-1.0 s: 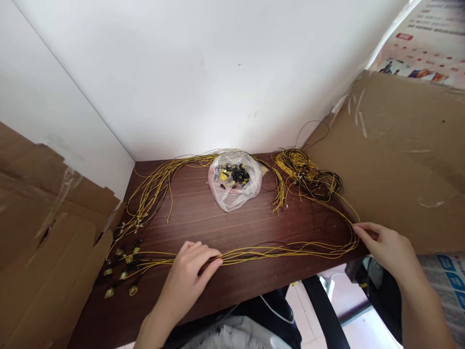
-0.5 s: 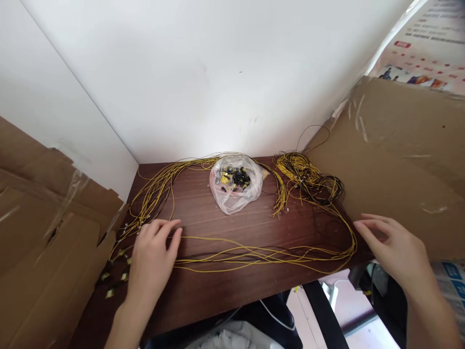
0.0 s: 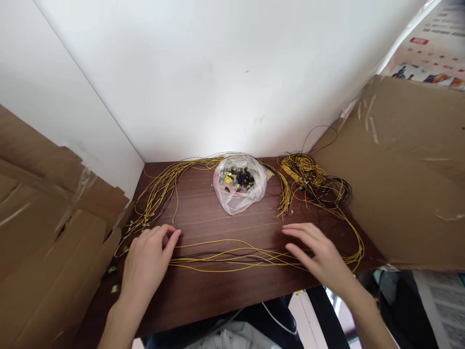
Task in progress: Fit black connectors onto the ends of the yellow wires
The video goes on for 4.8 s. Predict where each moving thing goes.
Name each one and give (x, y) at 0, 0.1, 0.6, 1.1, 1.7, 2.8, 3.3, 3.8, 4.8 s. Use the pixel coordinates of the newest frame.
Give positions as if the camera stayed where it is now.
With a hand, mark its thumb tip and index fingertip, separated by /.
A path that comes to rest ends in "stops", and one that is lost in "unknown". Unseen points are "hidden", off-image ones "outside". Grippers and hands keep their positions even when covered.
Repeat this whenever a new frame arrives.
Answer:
single yellow wire: (177, 197) (177, 197) (177, 197) (184, 195) (223, 186) (192, 205) (180, 221) (215, 252) (236, 193)
left hand: (179, 233)/(175, 239) (179, 235)/(174, 243) (170, 218)/(169, 221) (183, 213)/(181, 219) (217, 186)/(218, 182) (199, 179)/(192, 173) (207, 185)/(211, 183) stops
right hand: (291, 246)/(285, 235) (275, 258)/(267, 242) (267, 257)/(259, 249) (234, 231)/(224, 224) (236, 199)/(230, 199) (203, 232)/(193, 234) (184, 251)/(172, 254) unknown

